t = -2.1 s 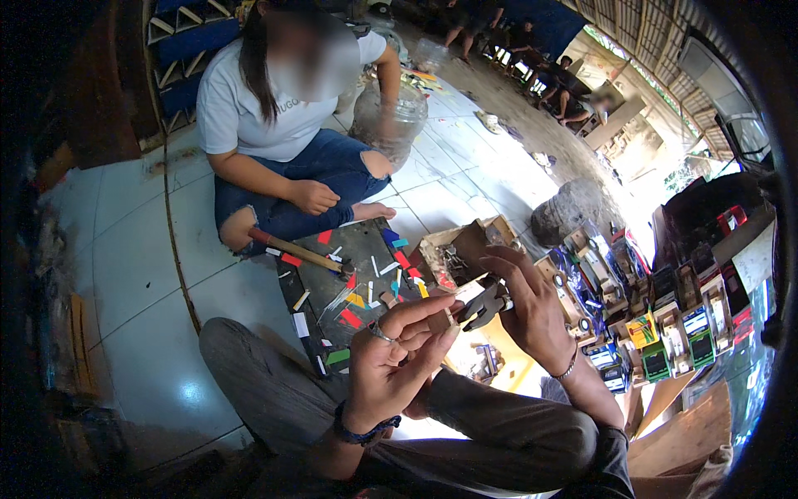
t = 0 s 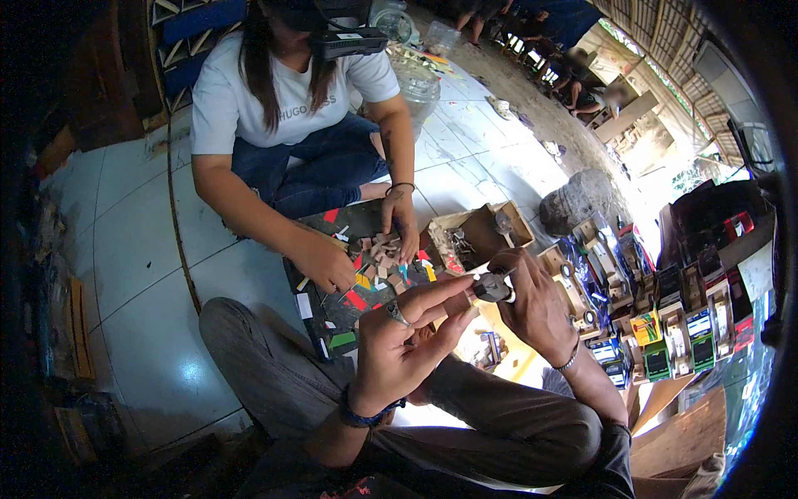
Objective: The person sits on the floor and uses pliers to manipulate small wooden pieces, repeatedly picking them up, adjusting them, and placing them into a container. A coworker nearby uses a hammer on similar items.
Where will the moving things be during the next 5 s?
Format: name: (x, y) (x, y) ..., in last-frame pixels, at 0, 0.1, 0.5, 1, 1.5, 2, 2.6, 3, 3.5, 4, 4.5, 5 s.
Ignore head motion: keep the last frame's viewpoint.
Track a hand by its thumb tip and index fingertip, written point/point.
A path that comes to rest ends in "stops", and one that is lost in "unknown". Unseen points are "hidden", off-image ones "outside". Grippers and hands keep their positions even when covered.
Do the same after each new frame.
metal pliers with black-and-white handles: (501, 288) (501, 288) (503, 294) (498, 317) (494, 319) (526, 285) (522, 284) (533, 286) (522, 275) (497, 282) (494, 286) (494, 288)
small wooden block with wire: (458, 303) (457, 303) (450, 295) (449, 310) (446, 321) (446, 321) (460, 314) (465, 314) (446, 296) (435, 287) (432, 291) (433, 293)
left hand: (461, 323)/(459, 280) (461, 318)/(458, 275) (456, 311)/(453, 279) (437, 316)/(454, 292) (441, 328)/(457, 299) (445, 332)/(453, 310) (456, 327)/(462, 309) (457, 326)/(462, 308) (450, 307)/(455, 277) (444, 297)/(441, 270) (444, 296)/(442, 276) (444, 295)/(443, 280)
right hand: (499, 293)/(498, 261) (498, 300)/(497, 262) (489, 307)/(497, 272) (479, 341)/(479, 313) (479, 339)/(478, 314) (488, 309)/(484, 279) (483, 310)/(481, 295) (483, 305)/(488, 289) (489, 292)/(482, 271) (494, 295)/(494, 264) (489, 297)/(494, 269) (486, 297)/(497, 273)

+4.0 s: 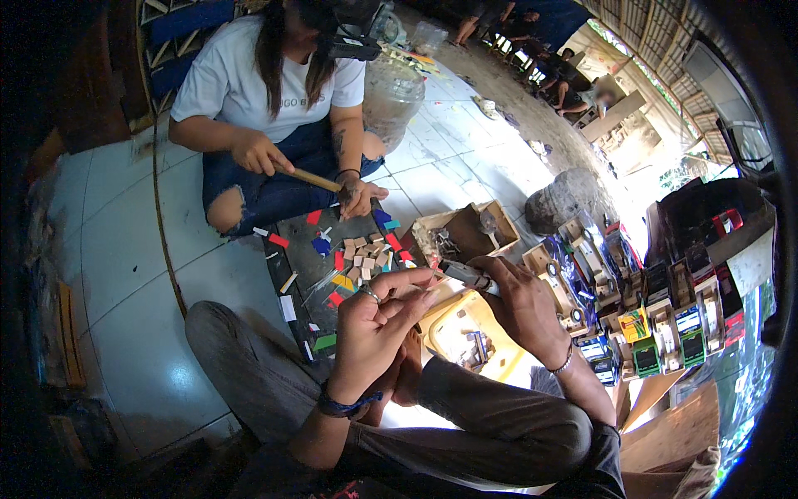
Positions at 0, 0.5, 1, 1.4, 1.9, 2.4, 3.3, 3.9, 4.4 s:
metal pliers with black-and-white handles: (481, 282) (478, 286) (478, 288) (470, 291) (464, 313) (483, 291) (472, 308) (480, 326) (494, 298)
small wooden block with wire: (418, 288) (415, 292) (415, 294) (413, 293) (418, 303) (420, 306) (420, 301) (422, 314) (418, 315)
left hand: (427, 299)/(424, 271) (427, 298)/(425, 277) (427, 296)/(425, 281) (417, 295)/(419, 283) (423, 306)/(418, 288) (432, 311)/(425, 292) (421, 302)/(419, 294) (429, 319)/(426, 306) (432, 320)/(432, 298)
right hand: (478, 295)/(478, 264) (473, 298)/(478, 269) (470, 297)/(480, 274) (459, 304)/(474, 289) (453, 327)/(454, 319) (460, 315)/(457, 300) (456, 326)/(456, 302) (464, 354)/(463, 327) (465, 324)/(456, 296)

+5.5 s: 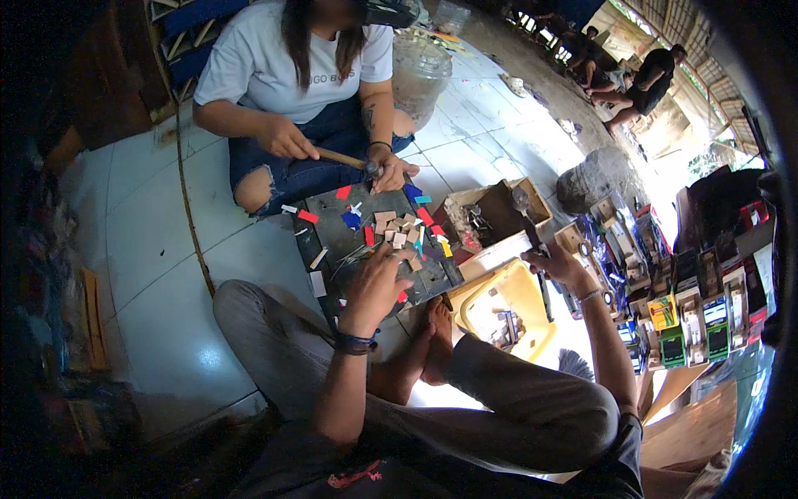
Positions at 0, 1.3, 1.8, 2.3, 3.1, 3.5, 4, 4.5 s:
metal pliers with black-and-white handles: (536, 245) (481, 276) (499, 253) (497, 253) (512, 254) (509, 262) stops
small wooden block with wire: hidden (426, 234) (460, 248) (463, 251) (470, 252) (461, 259) (468, 261) (467, 262)
left hand: (411, 282)/(408, 254) (423, 244)/(420, 223) (462, 255)/(465, 230) (471, 266)/(470, 237) (476, 270)/(473, 240) stops
right hand: (523, 258)/(530, 266) (485, 288)/(479, 260) (500, 268)/(499, 244) (503, 270)/(502, 247) (523, 270)/(517, 238) (512, 272)/(505, 235) stops

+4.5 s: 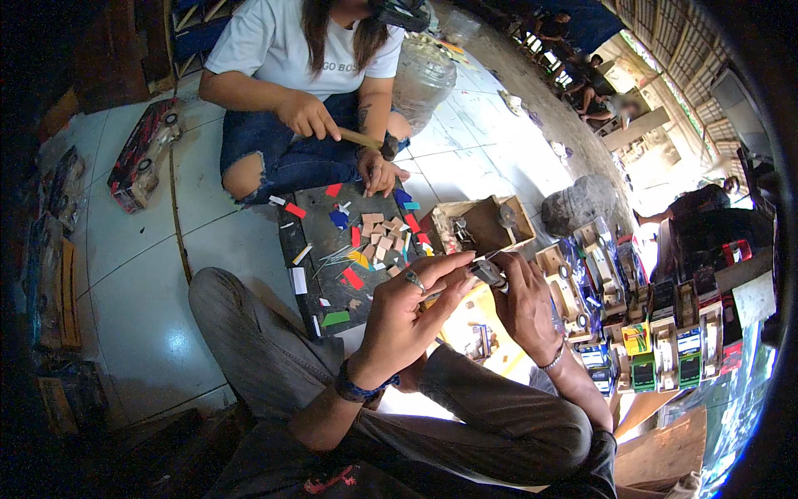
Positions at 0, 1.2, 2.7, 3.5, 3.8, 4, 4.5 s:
metal pliers with black-and-white handles: (496, 279) (495, 280) (501, 304) (496, 292) (498, 291) (498, 288) (497, 279)
small wooden block with wire: (458, 274) (457, 273) (457, 291) (451, 279) (448, 275) (442, 275) (438, 279)
left hand: (462, 287)/(466, 256) (461, 286)/(465, 255) (450, 298)/(464, 273) (458, 293)/(466, 259) (457, 288)/(465, 266) (450, 287)/(456, 261) (449, 292)/(451, 267)
right hand: (499, 289)/(495, 255) (494, 285)/(493, 260) (478, 329)/(483, 303) (479, 304)/(488, 285) (489, 301)/(492, 279) (497, 297)/(495, 267) (493, 287)/(495, 258)

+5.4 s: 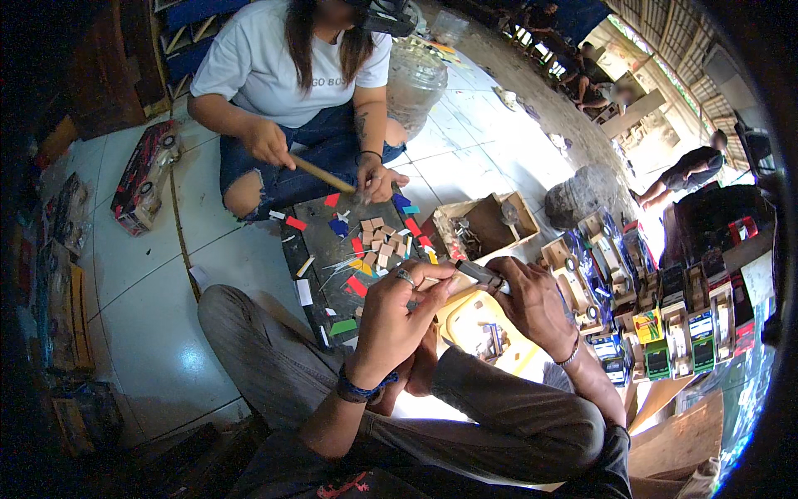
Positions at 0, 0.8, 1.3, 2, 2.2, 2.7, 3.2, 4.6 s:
metal pliers with black-and-white handles: (494, 282) (497, 314) (516, 267) (561, 233) (536, 263) (479, 290) (523, 221) (488, 269)
small wooden block with wire: (431, 283) (443, 294) (453, 301) hidden hidden hidden hidden hidden
left hand: (449, 286)/(446, 276) (454, 298)/(450, 290) (460, 307)/(453, 283) (402, 293)/(394, 262) (393, 288)/(387, 257) (404, 286)/(408, 269) (412, 275)/(406, 263) (440, 278)/(435, 246)
right hand: (491, 291)/(494, 267) (484, 331)/(491, 336) (483, 292)/(479, 288) (546, 222)/(549, 237) (522, 253)/(526, 263) (466, 300)/(475, 303) (518, 225)/(528, 224) (498, 279)/(486, 248)

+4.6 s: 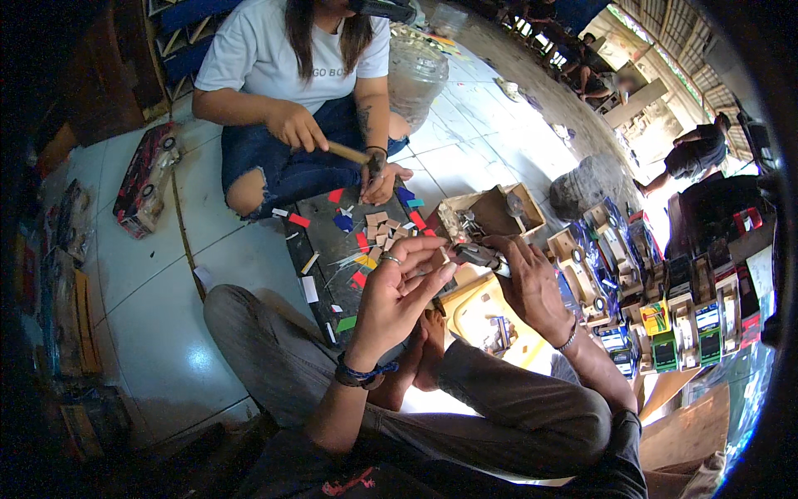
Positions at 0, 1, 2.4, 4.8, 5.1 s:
small wooden block with wire: (439, 257) (444, 263) (442, 265) (437, 272) (437, 274)
left hand: (446, 273)/(441, 240) (449, 276)/(445, 250) (446, 280)/(443, 250) (438, 282)/(445, 263) (442, 283)/(448, 263)

